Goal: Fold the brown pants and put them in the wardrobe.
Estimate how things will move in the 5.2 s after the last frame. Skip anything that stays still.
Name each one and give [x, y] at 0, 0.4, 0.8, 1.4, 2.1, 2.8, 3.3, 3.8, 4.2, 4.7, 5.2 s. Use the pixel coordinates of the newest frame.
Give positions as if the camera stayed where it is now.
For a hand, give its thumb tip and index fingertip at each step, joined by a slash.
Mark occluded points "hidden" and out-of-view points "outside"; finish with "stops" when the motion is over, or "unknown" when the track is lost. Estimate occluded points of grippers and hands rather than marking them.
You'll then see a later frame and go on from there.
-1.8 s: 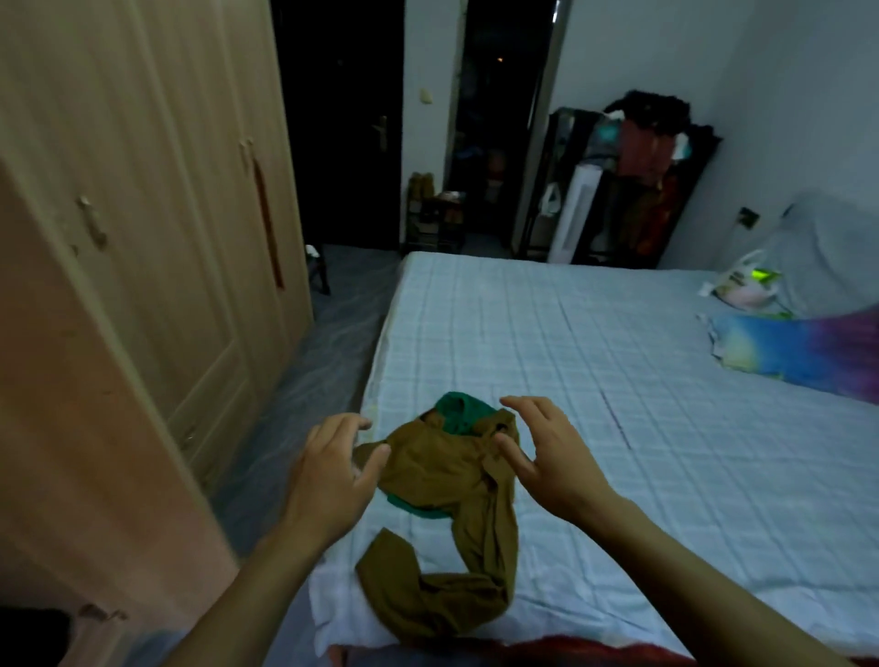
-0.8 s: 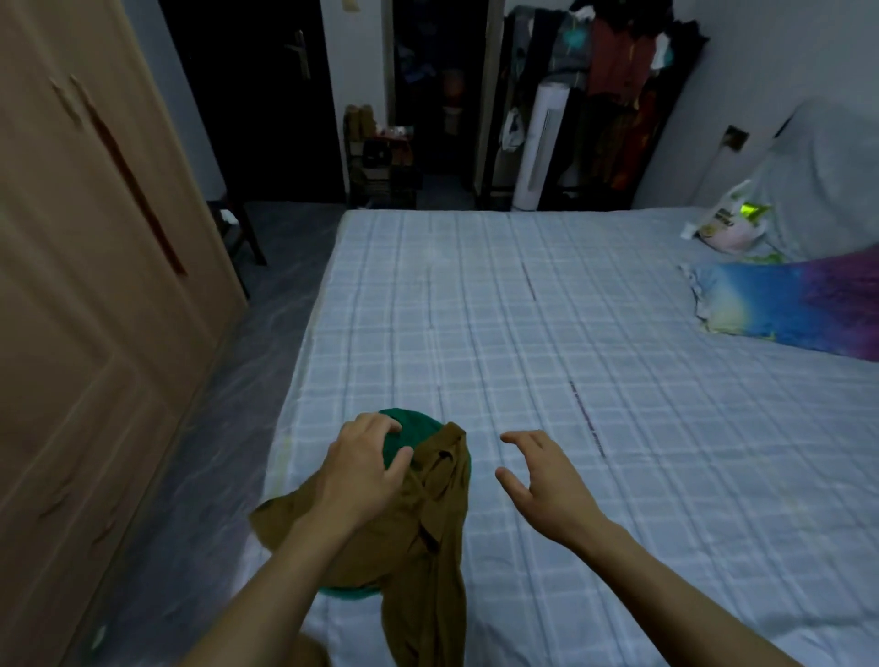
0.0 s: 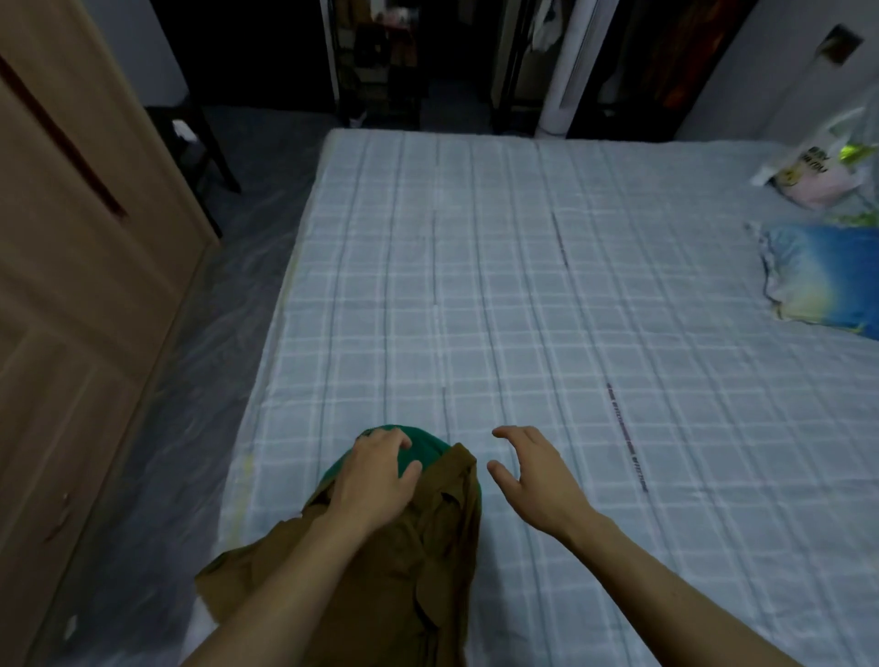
brown pants: [398, 571] [398, 571] [418, 579] [438, 570] outside outside outside outside outside outside outside
left hand: [420, 455]/[411, 439] [442, 461]/[436, 446] [441, 472]/[437, 452] [475, 477]/[469, 458] outside outside outside unknown
right hand: [490, 457]/[495, 426] [466, 450]/[470, 424] [459, 460]/[461, 454] [504, 444]/[501, 444] outside unknown

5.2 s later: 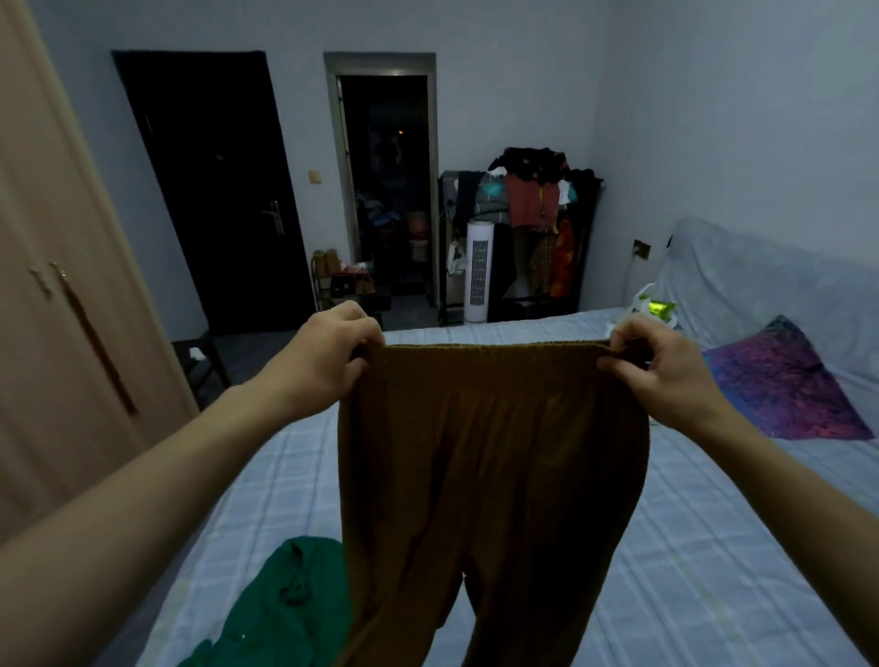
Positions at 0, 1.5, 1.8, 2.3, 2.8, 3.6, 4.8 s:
brown pants: [483, 502] [527, 359] [477, 397] [461, 426] [458, 459] [469, 479] [426, 487]
left hand: [366, 361]/[383, 348] [387, 192]/[384, 170] [389, 296]/[386, 285] [401, 368]/[399, 361] [407, 407]/[406, 402] [455, 444]/[454, 433] [422, 445]/[420, 438]
right hand: [599, 364]/[612, 354] [646, 182]/[646, 171] [550, 279]/[549, 274] [504, 356]/[505, 355] [491, 399]/[495, 401] [489, 432]/[499, 435] [420, 457]/[420, 437]

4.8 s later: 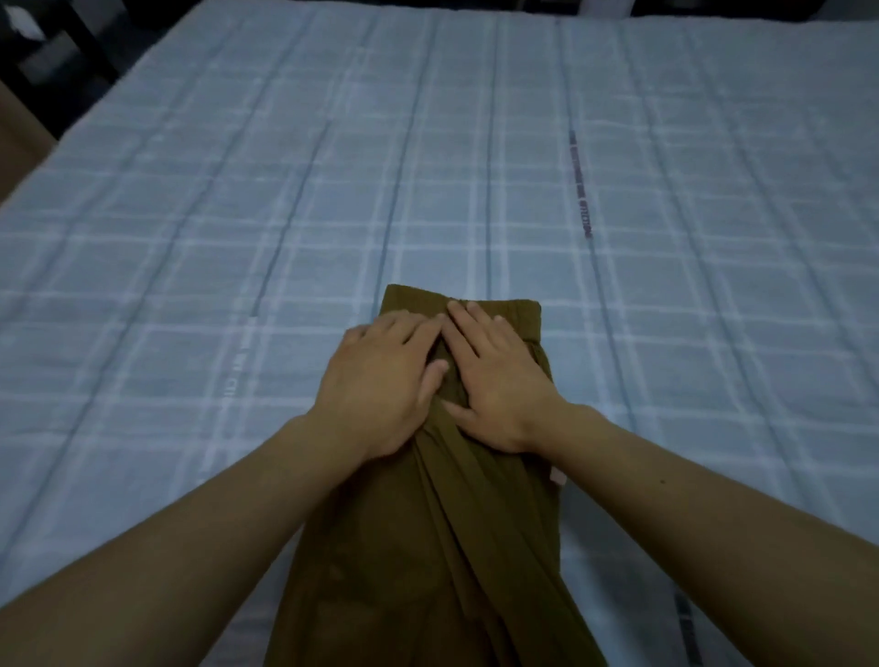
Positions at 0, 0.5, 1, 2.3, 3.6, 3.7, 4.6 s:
brown pants: [437, 509] outside outside hidden hidden hidden outside
left hand: [444, 362]/[441, 323] [525, 618]/[489, 528] outside unknown
right hand: [432, 396]/[443, 315] [547, 542]/[536, 465] outside unknown

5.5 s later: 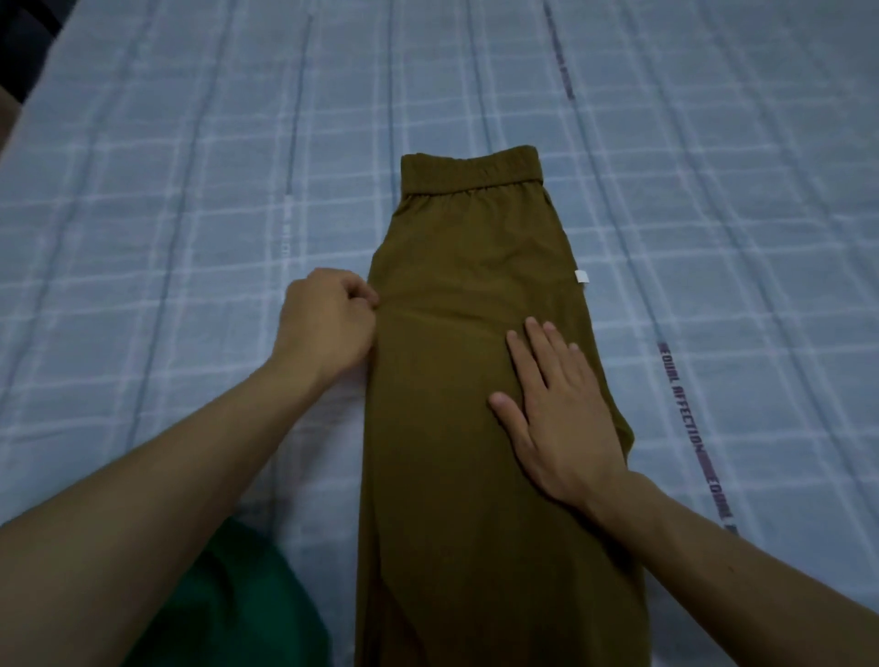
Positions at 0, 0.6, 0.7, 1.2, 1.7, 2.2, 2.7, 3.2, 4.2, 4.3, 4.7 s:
brown pants: [474, 440] [476, 413] [476, 396] [483, 355] [489, 368] [513, 526] outside outside outside outside outside
left hand: [350, 300]/[378, 294] [391, 290]/[345, 249] [429, 266]/[401, 218] [418, 197]/[388, 181] [443, 192]/[424, 174] [422, 259]/[392, 241] outside outside outside outside outside
right hand: [497, 387]/[516, 332] [530, 303]/[564, 262] [494, 274]/[513, 224] [514, 193]/[537, 154] [527, 195]/[534, 175] [565, 258]/[569, 207] outside outside outside outside outside

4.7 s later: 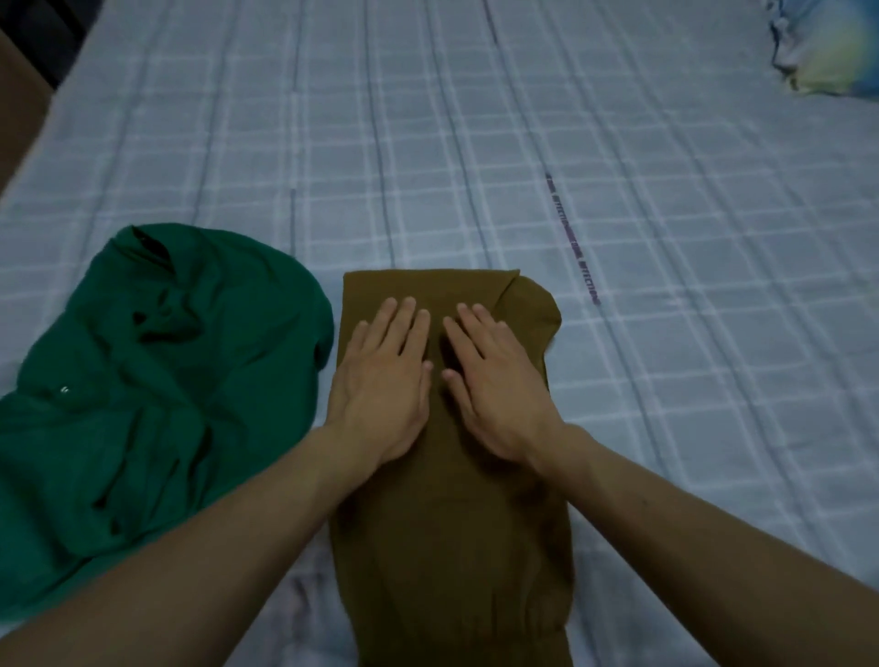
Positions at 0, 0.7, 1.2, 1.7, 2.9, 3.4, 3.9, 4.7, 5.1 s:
brown pants: [450, 468] [446, 410] [449, 409] [450, 440] [459, 617] [471, 580] [468, 574] [470, 576] [442, 561]
left hand: [431, 354]/[422, 303] [426, 306]/[405, 264] [407, 298]/[400, 266] [391, 298]/[394, 286] [460, 583]/[462, 522] [389, 479]/[376, 405] [403, 465]/[394, 410] [392, 470]/[384, 465] [325, 462]/[328, 453]
right hand: [447, 363]/[452, 314] [468, 312]/[477, 269] [466, 288]/[469, 254] [506, 305]/[500, 292] [516, 608]/[508, 570] [545, 489]/[562, 419] [502, 476]/[509, 413] [511, 477]/[521, 458] [564, 480]/[540, 451]

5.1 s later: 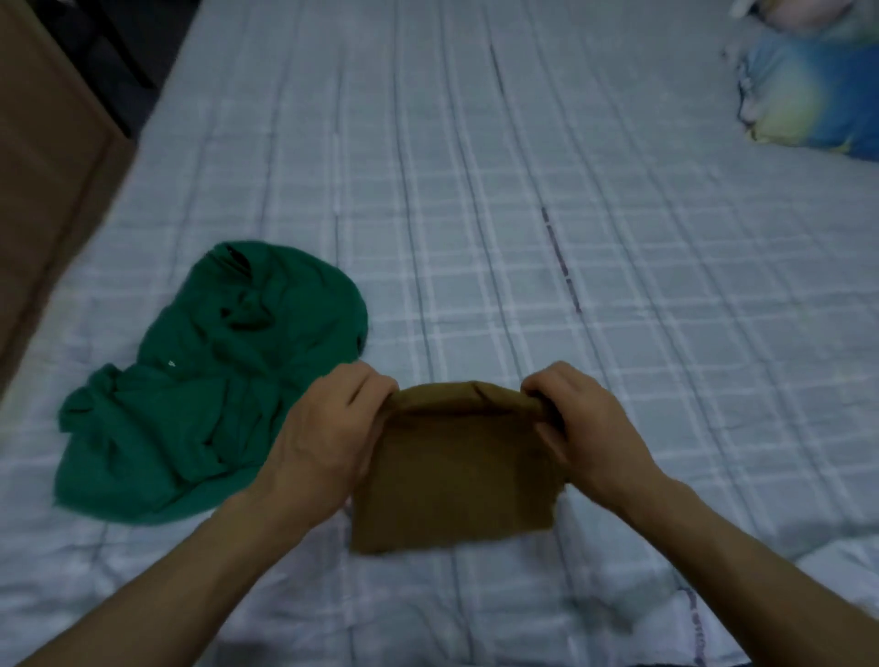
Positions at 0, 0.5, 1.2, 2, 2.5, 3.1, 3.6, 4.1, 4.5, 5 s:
brown pants: [460, 465] hidden hidden hidden hidden hidden outside outside outside outside

